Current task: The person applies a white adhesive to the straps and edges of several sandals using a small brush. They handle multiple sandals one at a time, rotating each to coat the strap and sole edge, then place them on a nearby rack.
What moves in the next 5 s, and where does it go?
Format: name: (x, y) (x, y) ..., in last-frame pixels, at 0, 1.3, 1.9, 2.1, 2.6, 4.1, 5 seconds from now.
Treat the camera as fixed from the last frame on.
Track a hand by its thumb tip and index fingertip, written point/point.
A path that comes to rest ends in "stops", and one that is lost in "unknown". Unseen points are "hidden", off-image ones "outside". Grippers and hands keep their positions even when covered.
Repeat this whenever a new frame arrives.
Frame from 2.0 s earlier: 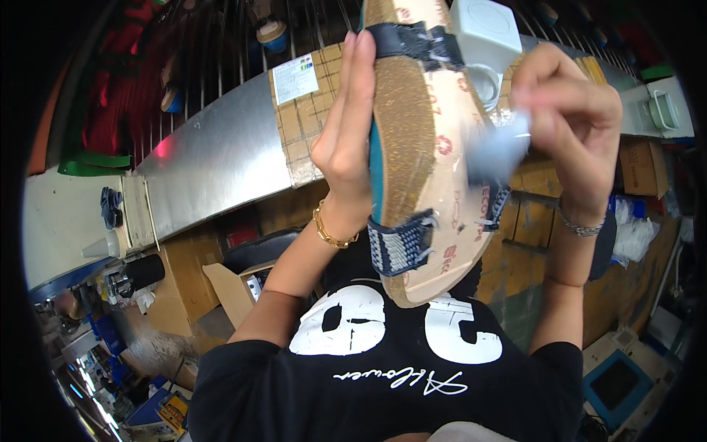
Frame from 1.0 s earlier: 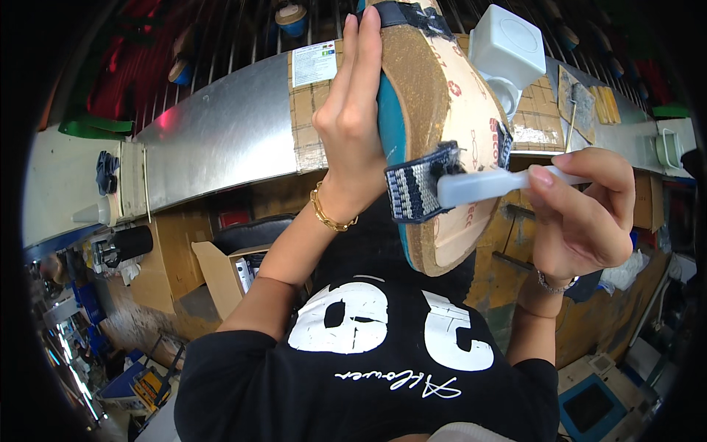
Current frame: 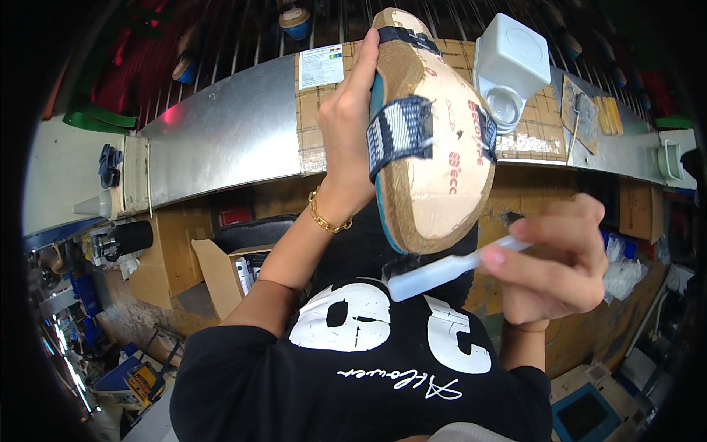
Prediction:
cork-soled sandal with navy straps: (433, 119) (400, 151) (368, 128) (354, 128) (410, 150) (485, 175) (471, 160)
small white-handled glue brush: (464, 263) (487, 204) (523, 115) (521, 120) (561, 107) (564, 129) (538, 117)
left hand: (416, 97)/(373, 25) (412, 119)/(398, 63) (258, 89)/(367, 65) (281, 77)/(407, 81) (344, 87)/(411, 92) (450, 130)/(487, 156) (394, 61)/(485, 91)
right hand: (489, 253)/(479, 243) (496, 206)/(498, 189) (533, 124)/(535, 120) (531, 124)/(534, 122) (564, 121)/(571, 110) (576, 139)/(589, 126) (549, 125)/(554, 107)

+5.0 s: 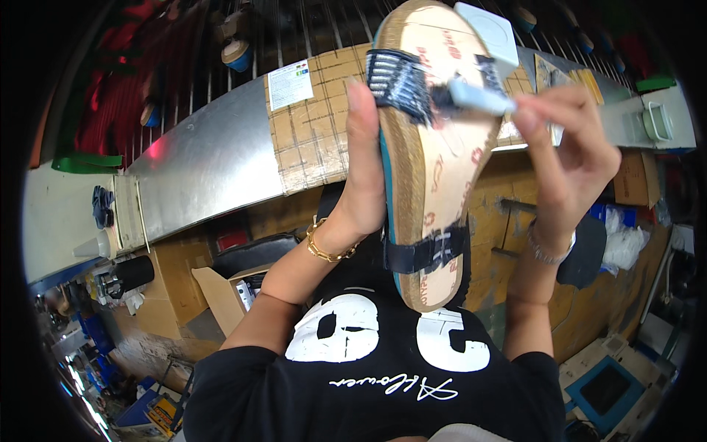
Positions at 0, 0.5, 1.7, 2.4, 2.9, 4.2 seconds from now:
cork-soled sandal with navy straps: (436, 160) (431, 156) (425, 170) (422, 173) (419, 164) (402, 142)
small white-handled glue brush: (503, 104) (489, 124) (490, 141) (491, 150) (482, 191) (484, 170)
left hand: (337, 78)/(446, 86) (339, 87)/(443, 80) (311, 72)/(453, 76) (330, 65)/(446, 63) (282, 84)/(391, 58) (290, 76)/(394, 55)
right hand: (516, 110)/(517, 91) (503, 140)/(516, 123) (504, 139)/(505, 126) (505, 150)/(506, 134) (499, 192)/(496, 168) (492, 176)/(500, 158)

